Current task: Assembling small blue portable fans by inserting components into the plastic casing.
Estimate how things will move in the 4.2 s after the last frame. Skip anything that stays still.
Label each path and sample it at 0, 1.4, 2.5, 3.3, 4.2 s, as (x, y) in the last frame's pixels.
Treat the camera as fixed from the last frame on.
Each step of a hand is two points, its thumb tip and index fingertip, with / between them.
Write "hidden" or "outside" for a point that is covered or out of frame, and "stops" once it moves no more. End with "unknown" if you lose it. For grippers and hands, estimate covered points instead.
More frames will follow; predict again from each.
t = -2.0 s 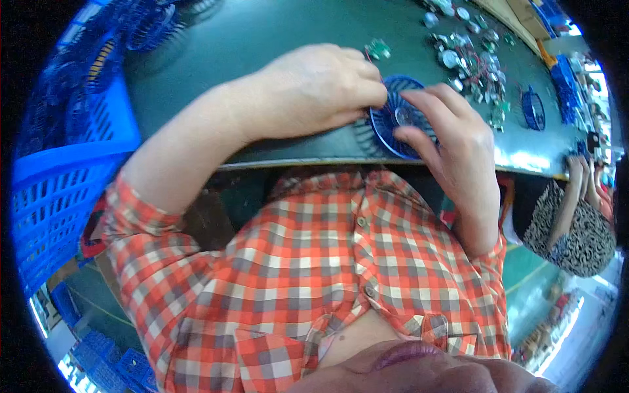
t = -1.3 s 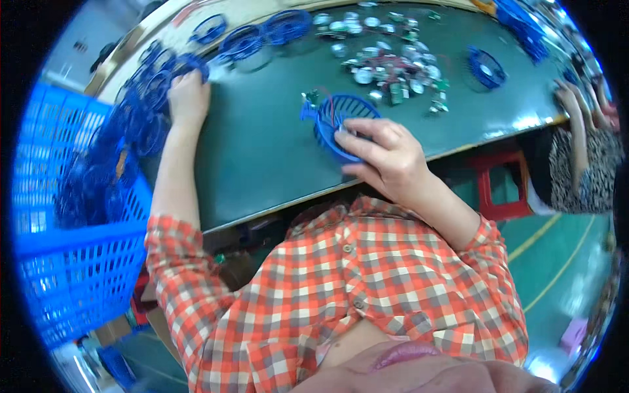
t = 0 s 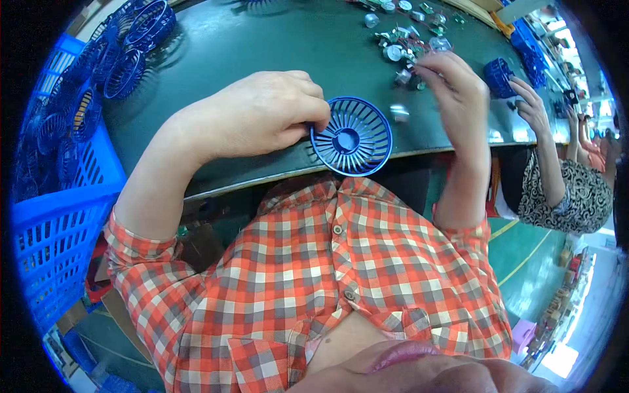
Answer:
blue fan casing: (351, 137) (358, 121) (360, 119) (438, 67) (502, 90)
blue fan casing: (150, 24) (150, 24) (150, 24) (150, 24) (266, 5)
small motor with wired circuit board: (404, 77) (365, 123) (357, 119) (442, 67) hidden
left hand: (297, 128)/(313, 122) (316, 128)/(325, 121) (313, 136)/(315, 128) (214, 28)/outside (268, 47)/(268, 38)
right hand: (424, 69)/(423, 61) (368, 135)/(366, 115) (376, 175)/(356, 130) (432, 103)/(440, 72) (456, 84)/(458, 77)

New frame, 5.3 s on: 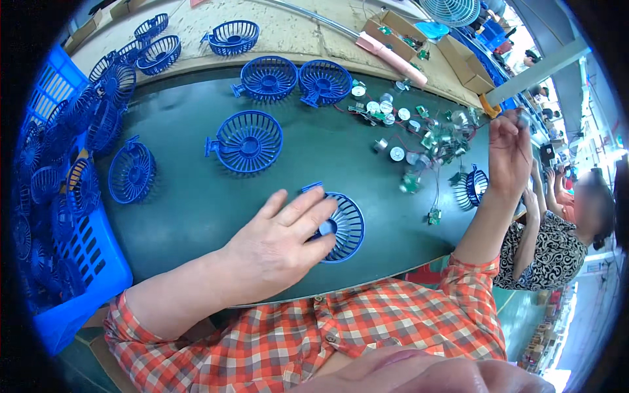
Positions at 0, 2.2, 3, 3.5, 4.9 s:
blue fan casing: (331, 227) (345, 246) (343, 235) (345, 226) hidden
blue fan casing: (249, 141) (249, 141) (249, 141) (249, 141) (292, 177)
small motor with wired circuit board: hidden (390, 209) (351, 238) (342, 231) hidden
left hand: (304, 263)/(328, 244) (304, 246)/(305, 241) (305, 237)/(306, 235) (299, 236)/(304, 232) (294, 219)/(296, 203)
right hand: (513, 124)/(501, 105) (396, 206)/(393, 197) (352, 240)/(355, 222) (338, 243)/(343, 224) (448, 166)/(452, 148)

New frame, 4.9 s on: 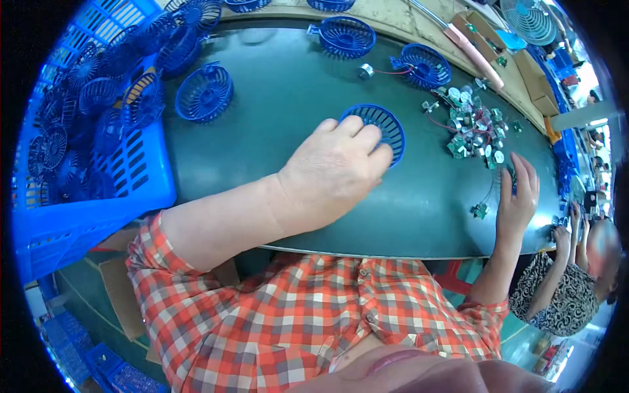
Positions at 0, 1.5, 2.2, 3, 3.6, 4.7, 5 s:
blue fan casing: (374, 136) (366, 153) (393, 194) (397, 200) (405, 195) (518, 192) (523, 210)
blue fan casing: (346, 37) (346, 37) (346, 37) (346, 37) (346, 37) (346, 37) (331, 46)
small motor with wired circuit board: (366, 71) (433, 185) (438, 187) (392, 202) (404, 194) (508, 208) (523, 210)
left hand: (365, 176)/(372, 161) (323, 158)/(340, 142) (343, 188)/(364, 186) (358, 198)/(371, 191) (370, 193)/(379, 187) (325, 87)/(337, 46) (315, 86)/(326, 56)
right hand: (508, 171)/(514, 155) (432, 195)/(433, 182) (428, 192)/(441, 184) (388, 212)/(395, 202) (405, 207)/(408, 188) (506, 202)/(516, 192) (485, 205)/(497, 191)

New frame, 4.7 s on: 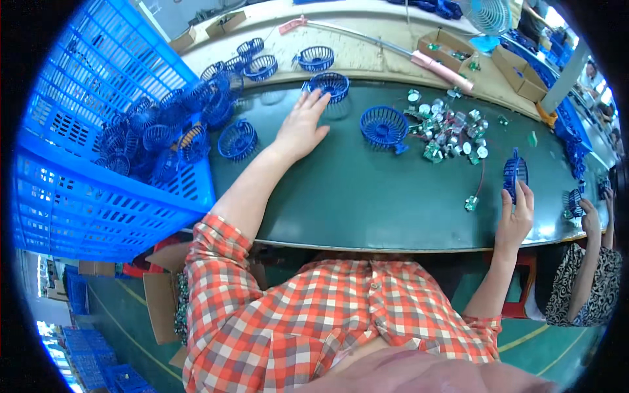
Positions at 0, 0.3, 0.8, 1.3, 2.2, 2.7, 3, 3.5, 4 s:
blue fan casing: (515, 179) (528, 195) stops
blue fan casing: (329, 87) (320, 95) (344, 142) (328, 152) (348, 160) (382, 207) (385, 206) (384, 206) (363, 211)
small motor with wired circuit board: (507, 196) (527, 195) (527, 195) (527, 195) (527, 195) (527, 195) (527, 195) (527, 195) hidden
small motor with wired circuit board: (482, 152) (482, 152) (454, 201) (430, 201) (444, 213) (443, 208) (445, 209) (442, 198) (386, 210)
left hand: (325, 127)/(327, 94) (318, 128)/(320, 103) (353, 170)/(352, 158) (340, 181)/(353, 151) (319, 191)/(328, 168) (340, 223)/(354, 211) (352, 223)/(356, 217) (358, 212)/(361, 208) (365, 206)/(369, 202)
right hand: (505, 192)/(512, 179) (483, 200)/(491, 182) (393, 211)/(392, 194) (429, 206)/(432, 188) (439, 232)/(446, 212) (437, 235)/(446, 216) (437, 231)/(447, 212) (440, 207)/(448, 195) (389, 220)/(393, 205)

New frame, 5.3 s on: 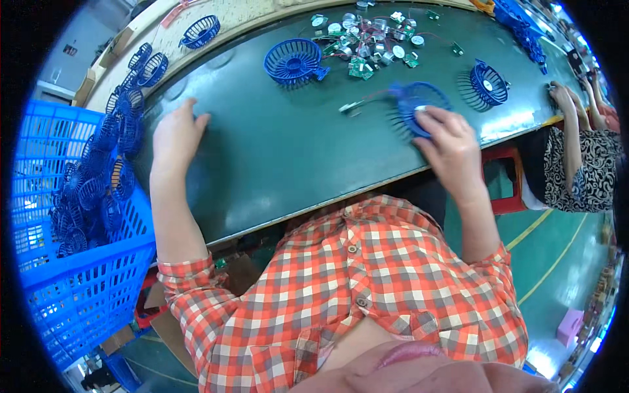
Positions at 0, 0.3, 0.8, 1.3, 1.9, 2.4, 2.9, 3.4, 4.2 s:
blue fan casing: (422, 109) (493, 84) (510, 81) stops
blue fan casing: hidden (233, 115) (240, 123) (273, 133) (328, 143) (319, 148) (324, 146) (454, 92) (476, 94)
blue fan casing: (293, 62) (293, 62) (293, 62) (293, 62) (293, 62) (293, 62) (293, 62) (282, 87) (286, 88)
small motor with wired circuit board: hidden hidden (432, 47) (432, 111) (381, 109) (329, 143) (328, 145) hidden hidden
left hand: (202, 116)/(189, 103) (239, 99)/(229, 79) (231, 116)/(226, 97) (225, 116)/(248, 94) (289, 154)/(304, 134) (294, 157)/(300, 143) (290, 140)/(300, 114) (251, 109)/(261, 99) (279, 124)/(275, 106)
right hand: (422, 140)/(422, 115) (485, 93)/(490, 79) (431, 42)/(439, 44) (437, 119)/(444, 108) (378, 119)/(380, 99) (332, 154)/(326, 135) (348, 185)/(326, 150) (452, 112)/(457, 94) (359, 24)/(358, 19)

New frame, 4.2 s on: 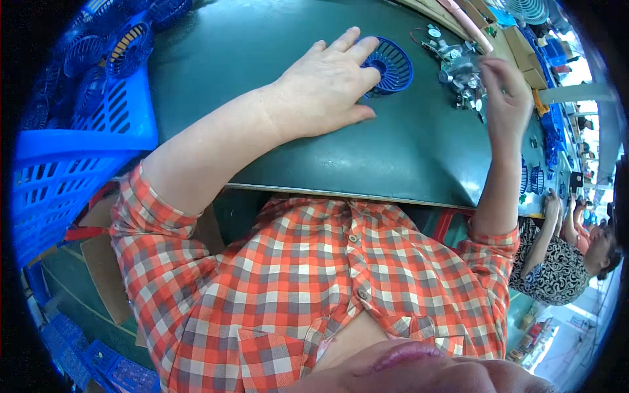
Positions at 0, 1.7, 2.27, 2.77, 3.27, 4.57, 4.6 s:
blue fan casing: (383, 66) (399, 176) (407, 170) (411, 168) (408, 163) (531, 178) (529, 175)
small motor with wired circuit board: hidden (413, 131) (437, 157) (449, 156) (406, 162) hidden hidden
left hand: (357, 92)/(365, 73) (352, 144)/(367, 146) (355, 143)/(373, 142) (361, 143)/(377, 140) (366, 144)/(380, 139) (363, 363)/(395, 358) (361, 362)/(393, 356)
right hand: (478, 68)/(479, 63) (427, 129)/(428, 122) (437, 149)/(441, 141) (441, 161)/(450, 149) (402, 171)/(405, 152) (526, 176)/(532, 173) (528, 175)/(534, 171)

